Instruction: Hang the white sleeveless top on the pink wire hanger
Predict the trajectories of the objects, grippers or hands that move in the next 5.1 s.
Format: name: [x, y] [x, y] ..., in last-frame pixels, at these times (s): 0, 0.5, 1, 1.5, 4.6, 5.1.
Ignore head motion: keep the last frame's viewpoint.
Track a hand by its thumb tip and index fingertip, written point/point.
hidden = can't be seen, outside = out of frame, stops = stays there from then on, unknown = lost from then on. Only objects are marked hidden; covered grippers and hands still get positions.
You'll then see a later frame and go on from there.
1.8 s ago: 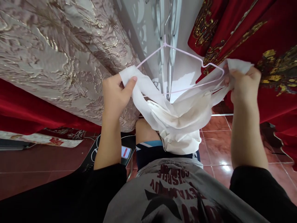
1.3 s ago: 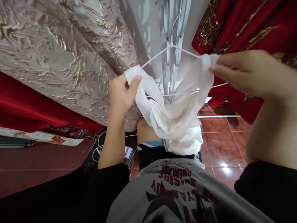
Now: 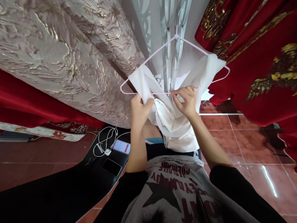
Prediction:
white sleeveless top: [176, 123] [173, 121] [178, 125] [183, 122] [183, 123] [180, 120]
left hand: [152, 99]/[151, 96] [115, 83]/[111, 79] [143, 92]/[150, 97] [149, 92]/[152, 102] [141, 73]/[138, 69] [142, 74]/[134, 71]
right hand: [173, 94]/[170, 95] [174, 95]/[171, 95] [172, 100]/[165, 95] [200, 89]/[206, 81] [251, 53]/[238, 57] [175, 93]/[170, 84]

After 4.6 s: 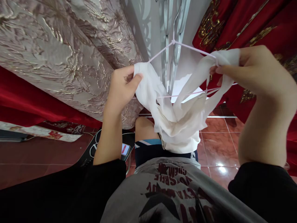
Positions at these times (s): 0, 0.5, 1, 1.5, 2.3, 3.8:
white sleeveless top: [180, 124] [177, 122] [172, 126] [173, 122] [174, 127] [178, 124]
pink wire hanger: [175, 71] [172, 70] [172, 72] [175, 71] [169, 73] [178, 71]
left hand: [141, 76]/[138, 72] [141, 77]/[134, 74] [156, 103]/[137, 99] [150, 94]/[142, 86] [138, 96]/[146, 95] [150, 94]/[154, 100]
right hand: [240, 61]/[230, 64] [172, 95]/[168, 87] [168, 97]/[166, 97] [169, 94]/[171, 98] [167, 97]/[165, 97] [219, 93]/[209, 89]

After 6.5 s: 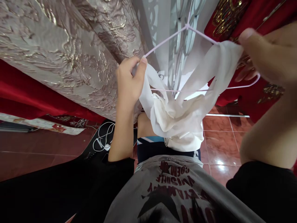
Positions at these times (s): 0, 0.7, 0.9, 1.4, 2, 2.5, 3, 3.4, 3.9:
white sleeveless top: [180, 121] [179, 121] [179, 122] [179, 122] [176, 120] [178, 124] [186, 120] [189, 120] [186, 119]
pink wire hanger: [188, 62] [186, 63] [186, 64] [187, 64] [186, 64] [184, 65] [180, 65] [179, 65] [176, 64]
left hand: [149, 59]/[140, 76] [150, 73]/[135, 59] [152, 81]/[145, 66] [143, 82]/[133, 65] [116, 83]/[112, 67] [145, 100]/[146, 90] [156, 89]/[157, 95] [155, 88]/[157, 94] [152, 87]/[154, 94]
right hand: [258, 38]/[252, 39] [178, 90]/[175, 91] [178, 91]/[176, 92] [178, 93]/[176, 95] [177, 92]/[175, 94] [175, 93]/[173, 95] [213, 85]/[244, 74] [208, 87]/[210, 87] [210, 71]/[204, 78]

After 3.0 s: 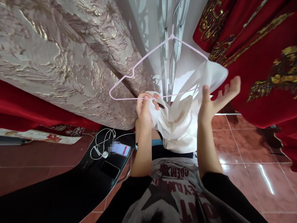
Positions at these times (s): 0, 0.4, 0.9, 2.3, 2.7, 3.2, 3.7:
white sleeveless top: [180, 123] [183, 122] [180, 122] [180, 124] [176, 127] [171, 123] [179, 123]
pink wire hanger: [170, 71] [169, 71] [166, 69] [172, 70] [176, 69] [174, 70] [178, 67]
left hand: [149, 94]/[150, 100] [148, 94]/[151, 99] [144, 93]/[148, 99] [148, 93]/[151, 100] [153, 107]/[147, 100] [128, 72]/[124, 64] [143, 74]/[141, 79]
right hand: [204, 87]/[231, 76] [199, 89]/[202, 88] [198, 74]/[194, 81] [204, 91]/[196, 94] [182, 92]/[186, 100] [179, 93]/[180, 99] [224, 81]/[225, 85]

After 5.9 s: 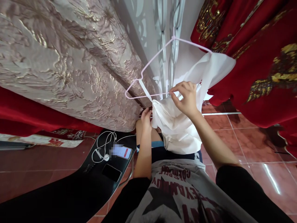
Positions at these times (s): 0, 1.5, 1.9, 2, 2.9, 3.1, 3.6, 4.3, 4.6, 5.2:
white sleeveless top: [177, 123] [178, 124] [177, 125] [178, 126] [177, 127] [177, 126] [177, 127] [179, 127] [175, 125] [179, 130]
pink wire hanger: [174, 68] [173, 70] [172, 70] [172, 69] [172, 70] [172, 70] [171, 70] [171, 69] [172, 70] [168, 70]
left hand: [149, 107]/[149, 105] [137, 100]/[143, 100] [135, 103]/[137, 102] [151, 104]/[151, 102] [145, 102]/[138, 103] [150, 106]/[138, 99] [151, 102]/[131, 98] [104, 95]/[123, 78] [100, 104]/[110, 89] [150, 99]/[153, 99]
right hand: [171, 92]/[170, 93] [171, 94]/[170, 96] [169, 94]/[168, 96] [169, 95]/[169, 96] [169, 96]/[169, 97] [169, 95]/[168, 97] [168, 96]/[168, 97] [168, 97]/[167, 98] [169, 96]/[169, 97] [168, 98]/[166, 96]

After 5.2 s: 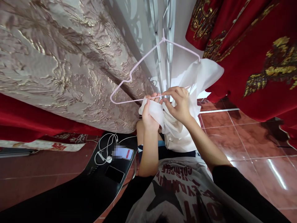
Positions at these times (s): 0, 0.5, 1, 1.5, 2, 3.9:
white sleeveless top: [177, 129] [183, 122] [182, 123] [185, 123] [181, 123] [180, 123]
pink wire hanger: [163, 71] [163, 71] [162, 73] [165, 73] [173, 72] [167, 69]
left hand: [147, 100]/[151, 99] [143, 99]/[150, 104] [139, 100]/[148, 105] [138, 99]/[148, 106] [145, 98]/[153, 103] [134, 74]/[137, 73]
right hand: [165, 98]/[163, 96] [190, 92]/[192, 91] [196, 86]/[200, 92] [244, 54]/[246, 64] [193, 89]/[188, 88] [219, 79]/[221, 81]

